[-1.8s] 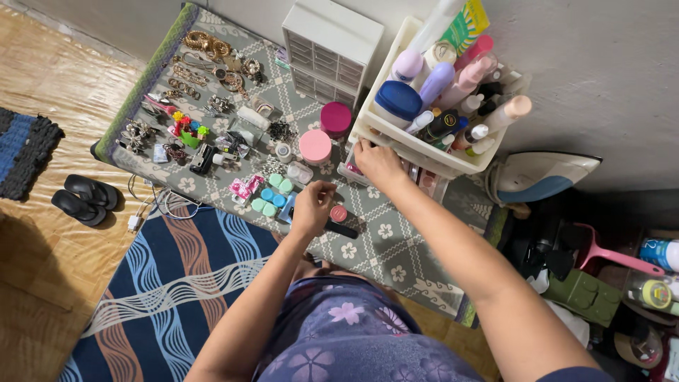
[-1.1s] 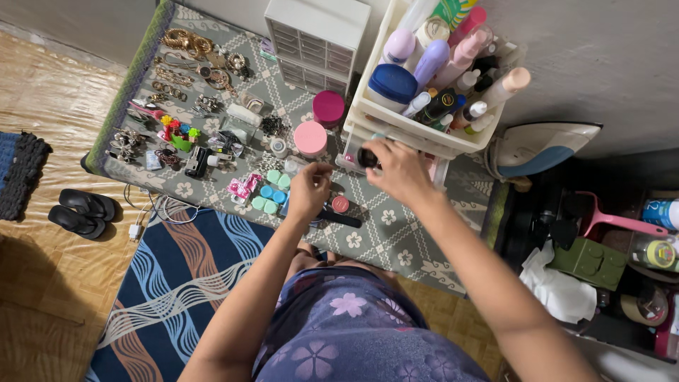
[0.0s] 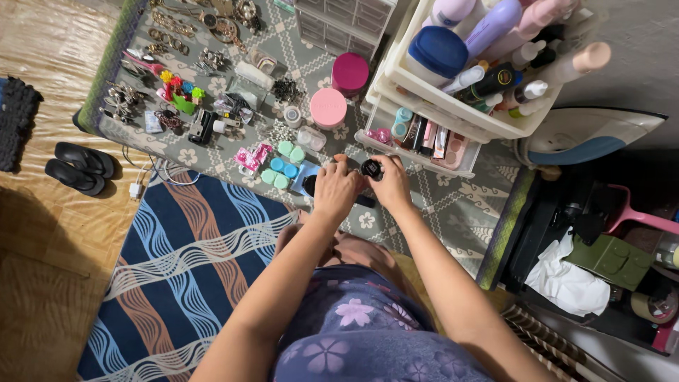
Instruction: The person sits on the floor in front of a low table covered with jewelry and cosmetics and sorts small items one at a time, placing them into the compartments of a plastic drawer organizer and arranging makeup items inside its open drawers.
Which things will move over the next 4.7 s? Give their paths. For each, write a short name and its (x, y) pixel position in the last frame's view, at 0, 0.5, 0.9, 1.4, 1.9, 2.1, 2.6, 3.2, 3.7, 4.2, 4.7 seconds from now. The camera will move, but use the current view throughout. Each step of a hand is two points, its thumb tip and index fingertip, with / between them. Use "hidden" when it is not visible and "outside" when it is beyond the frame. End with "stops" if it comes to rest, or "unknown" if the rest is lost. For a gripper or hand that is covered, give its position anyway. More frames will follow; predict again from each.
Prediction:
small black cosmetic jar: (371, 169) (358, 177) (363, 184) hidden hidden hidden hidden (351, 182) stops
small round coral blush pot: (346, 177) (340, 174) (357, 162) stops
clear plastic drawer: (421, 139) (421, 139) (421, 139) (421, 139) (417, 140) (413, 145) stops
thin pink makeup pencil: hidden hidden hidden hidden (411, 134) (411, 134) (411, 138) (418, 163) (392, 200) (385, 199) (391, 205)
left hand: (360, 183)/(354, 179) (341, 186)/(337, 165) (357, 171)/(353, 155) (355, 173)/(352, 158) (372, 165)/(367, 138) (367, 163)/(366, 143) (354, 173)/(356, 150) (327, 171)/(325, 159) (327, 185)/(325, 176) (331, 186)/(329, 177) (334, 181)/(333, 173)
right hand: (365, 177)/(372, 155) (355, 189)/(357, 165) (358, 189)/(364, 165) (376, 182)/(380, 167) (406, 165)/(411, 158) (401, 172)/(404, 166) (403, 161)/(408, 162) (414, 181)/(414, 186) (395, 205)/(401, 203) (389, 203)/(390, 198) (388, 194)/(391, 187)

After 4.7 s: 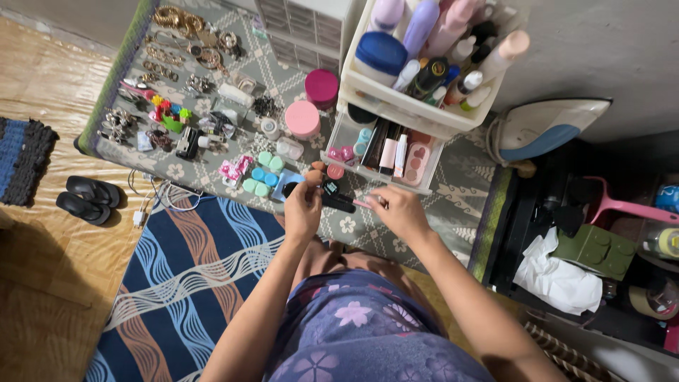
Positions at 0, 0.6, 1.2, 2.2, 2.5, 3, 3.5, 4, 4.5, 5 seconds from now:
long black makeup pen: (373, 144) (373, 142) (376, 184) (362, 197) stops
teal and blue contact lens case: (362, 141) (362, 141) (362, 141) (362, 141) (362, 141) (362, 141) (357, 146) (370, 160) (380, 197) (385, 185)
left hand: (318, 191)/(317, 184) (309, 184)/(310, 178) (312, 183)/(312, 176) (314, 187)/(314, 181) (315, 185)/(316, 178) (315, 178)/(314, 171) (312, 181)/(312, 173) (316, 180)/(317, 173) (328, 188)/(328, 178) (339, 171)/(342, 149)
right hand: (370, 199)/(373, 193) (366, 144)/(378, 154) (383, 195)/(384, 190) (371, 203)/(370, 195) (370, 203)/(372, 190) (365, 159)/(360, 151) (367, 145)/(363, 142) (366, 168)/(370, 151) (378, 205)/(380, 185) (381, 191)/(382, 171)

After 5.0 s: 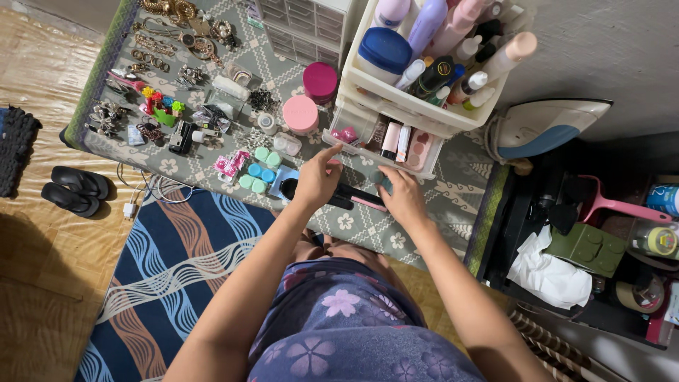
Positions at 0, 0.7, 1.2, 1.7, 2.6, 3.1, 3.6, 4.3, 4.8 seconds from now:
teal and blue contact lens case: (383, 181) (356, 181) stops
slim white cosmetic tube: (403, 143) (403, 143) (403, 143) (403, 143) (400, 147) (391, 140) (391, 146) (392, 156) (373, 214)
left hand: (337, 167)/(340, 144) (301, 192)/(302, 184) (310, 191)/(311, 183) (323, 182)/(325, 175) (328, 194)/(330, 187) (331, 194)/(332, 187) (336, 195)/(338, 187) (345, 191)/(347, 186) (339, 200)/(343, 192)
right hand: (378, 187)/(380, 167) (355, 188)/(355, 172) (354, 187)/(355, 171) (387, 172)/(389, 157) (389, 154)/(406, 145) (387, 146)/(400, 142) (382, 150)/(404, 118) (393, 160)/(392, 158) (371, 219)/(373, 206)

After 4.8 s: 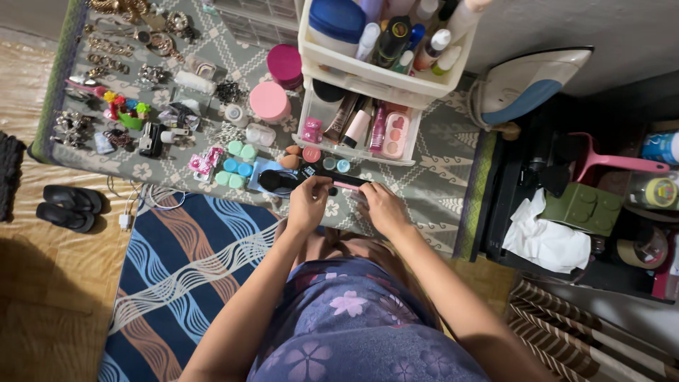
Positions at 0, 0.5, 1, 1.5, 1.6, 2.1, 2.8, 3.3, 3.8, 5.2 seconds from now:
slim white cosmetic tube: (361, 198) (348, 193) stops
pale pink bottle with black cap: (358, 127) (358, 127) (358, 127) (353, 132) (353, 132) (416, 128) (381, 188) stops
magenta cosmetic tube: (378, 129) (378, 129) (378, 129) (378, 129) (378, 129) (378, 129) (378, 129) (378, 129) (378, 129) (399, 193)
left hand: (326, 187)/(328, 180) (316, 190)/(318, 183) (318, 182)/(320, 177) (305, 180)/(307, 175) (305, 179)/(308, 173) (318, 178)/(321, 173) (317, 186)/(319, 183) (320, 181)/(323, 178) (320, 174)/(324, 170) (336, 177)/(341, 175)
right hand: (362, 204)/(361, 191) (357, 202)/(355, 190) (354, 182)/(355, 175) (370, 135)/(356, 125) (368, 134)/(355, 125) (404, 146)/(418, 137) (371, 189)/(388, 187) (373, 189)/(390, 187) (381, 142)/(393, 135) (394, 190)/(398, 186)

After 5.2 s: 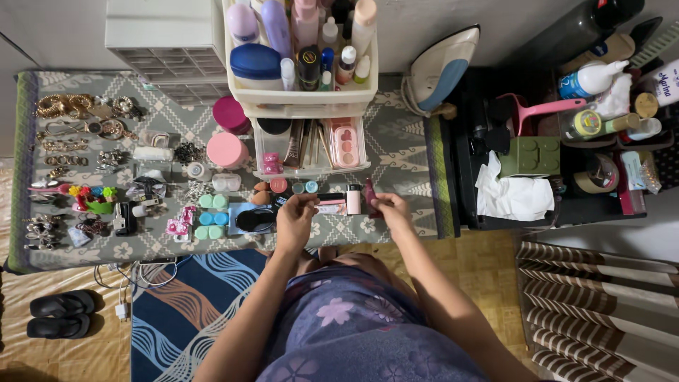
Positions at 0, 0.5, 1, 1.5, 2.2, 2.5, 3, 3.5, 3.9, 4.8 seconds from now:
small pink blush palette: (346, 145) (346, 145) (346, 145) (341, 152) (341, 149) (381, 143) (380, 193) (379, 198) (378, 195) (363, 191)
left hand: (311, 200)/(315, 196) (311, 206)/(314, 202) (313, 203)/(316, 200) (296, 198)/(300, 195) (292, 190)/(297, 185) (298, 190)/(302, 186) (311, 201)/(315, 198) (312, 201)/(316, 197) (309, 193)/(308, 185) (316, 177)/(318, 168)
right hand: (368, 196)/(371, 190) (360, 195)/(367, 193) (375, 179)/(379, 177) (348, 154)/(334, 137) (347, 161)/(347, 146) (390, 151)/(392, 140) (378, 193)/(382, 191) (377, 203)/(387, 196) (376, 185)/(382, 178) (334, 153)/(325, 146)

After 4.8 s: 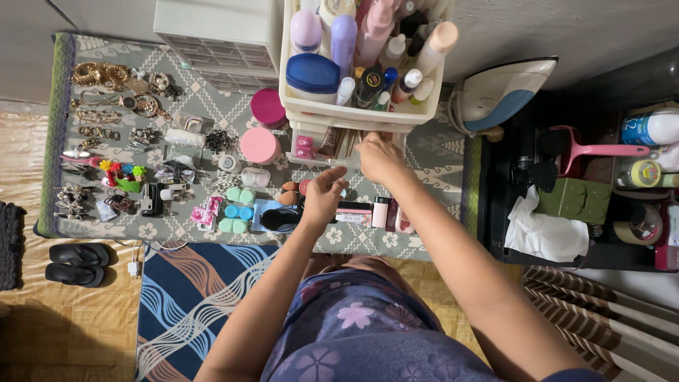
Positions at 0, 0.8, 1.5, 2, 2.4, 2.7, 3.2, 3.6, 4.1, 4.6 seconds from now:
thin gray makeup pencil: hidden (355, 142) (375, 185) (343, 176) (340, 179) (340, 174) (336, 179) stops
left hand: (343, 179)/(345, 169) (344, 198)/(349, 191) (318, 199)/(323, 192) (308, 213)/(312, 206) (305, 216)/(308, 209) (307, 213)/(311, 206) (312, 196)/(316, 191) (306, 198)/(311, 190) (308, 202)/(312, 195) (333, 186)/(335, 175)
right hand: (365, 157)/(356, 147) (354, 151)/(350, 143) (393, 198)/(386, 187) (367, 183)/(362, 176) (363, 183)/(355, 177) (364, 184)/(357, 172) (356, 173)/(352, 160) (349, 170)/(354, 160) (335, 140)/(352, 139) (347, 126)/(352, 129)

